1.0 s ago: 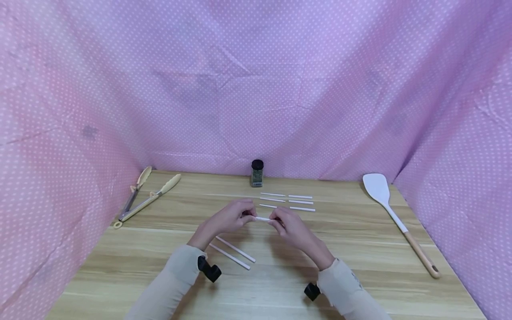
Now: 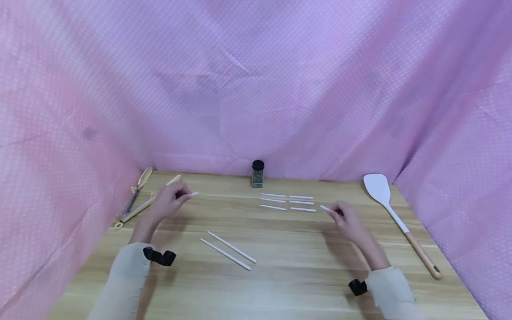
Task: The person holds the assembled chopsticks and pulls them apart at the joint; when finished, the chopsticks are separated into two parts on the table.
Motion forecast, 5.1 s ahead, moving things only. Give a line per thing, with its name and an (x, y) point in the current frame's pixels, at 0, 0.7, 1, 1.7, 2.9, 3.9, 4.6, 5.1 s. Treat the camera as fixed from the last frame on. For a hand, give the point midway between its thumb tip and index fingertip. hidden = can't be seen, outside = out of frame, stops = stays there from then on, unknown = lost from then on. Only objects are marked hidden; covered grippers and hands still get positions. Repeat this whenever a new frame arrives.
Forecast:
white chopstick tip half: (187, 196) (227, 205) (249, 209) (270, 216) stops
white chopstick handle half: (330, 211) (322, 217) (316, 216) (308, 219) stops
left hand: (189, 200) (227, 206) (249, 210) (268, 218) (274, 217) (253, 214) (217, 233) (215, 239)
right hand: (326, 215) (322, 220) (316, 219) (311, 222) (309, 220) (297, 221) (254, 251) (247, 263)

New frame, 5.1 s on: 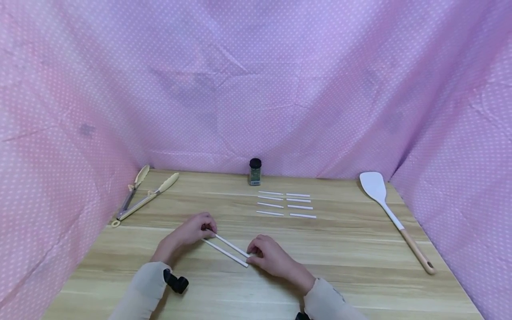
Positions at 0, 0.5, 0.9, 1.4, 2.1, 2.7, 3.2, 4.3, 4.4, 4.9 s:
white chopstick tip half: (218, 236) (218, 234) (230, 222) (244, 220) (247, 220) (249, 220) (189, 204) (252, 219) (256, 221) (267, 225)
white chopstick handle half: (242, 252) (245, 246) (258, 229) (271, 225) (270, 224) (272, 223) hidden (320, 223) (318, 225) (306, 226)
left hand: (213, 237) (213, 234) (225, 225) (242, 223) (250, 224) (253, 224) (194, 207) (251, 222) (256, 224) (267, 228)
right hand: (245, 260) (249, 252) (262, 233) (265, 227) (259, 226) (264, 226) unknown

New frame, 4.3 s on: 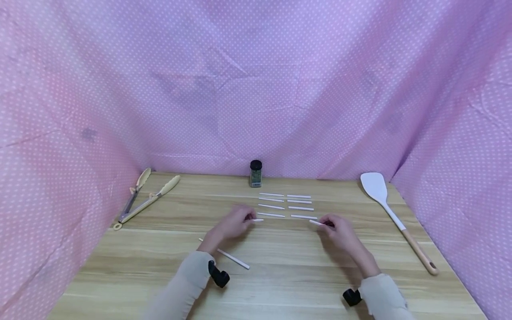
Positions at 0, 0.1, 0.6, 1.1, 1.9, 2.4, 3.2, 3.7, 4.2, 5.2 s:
white chopstick tip half: (253, 220) (257, 222) (268, 226) stops
white chopstick handle half: (321, 224) (319, 226) (308, 228) (303, 228) (303, 226) (303, 227) (307, 228) stops
white chopstick tip half: (216, 248) (216, 248) (216, 248) (216, 248) (216, 248) (216, 248) (216, 248) (216, 248) (212, 247) (230, 226)
white chopstick handle half: (237, 261) (237, 261) (237, 261) (237, 261) (237, 261) (237, 261) (237, 261) (237, 261) (236, 262) (258, 231)
left hand: (252, 224) (257, 225) (269, 229) (272, 229) (274, 228) (274, 228) (239, 227) (214, 239) (208, 247) (229, 229)
right hand: (320, 226) (318, 227) (305, 230) (301, 231) (300, 229) (300, 228) (269, 237) (242, 261) (240, 271) (262, 235)

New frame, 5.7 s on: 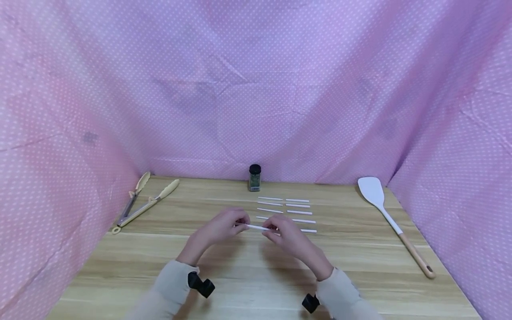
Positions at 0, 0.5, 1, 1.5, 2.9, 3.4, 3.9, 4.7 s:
white chopstick tip half: (244, 225) (247, 225) (250, 224) (250, 223) (187, 201) (207, 209) (235, 221) (267, 237)
white chopstick handle half: (270, 229) (271, 228) (272, 227) (273, 226) (332, 214) (328, 220) (318, 228) (303, 240)
left hand: (246, 230) (252, 230) (253, 228) (253, 227) (188, 205) (209, 212) (235, 224) (269, 241)
right hand: (261, 233) (260, 231) (265, 229) (266, 229) (328, 218) (328, 222) (318, 231) (302, 243)

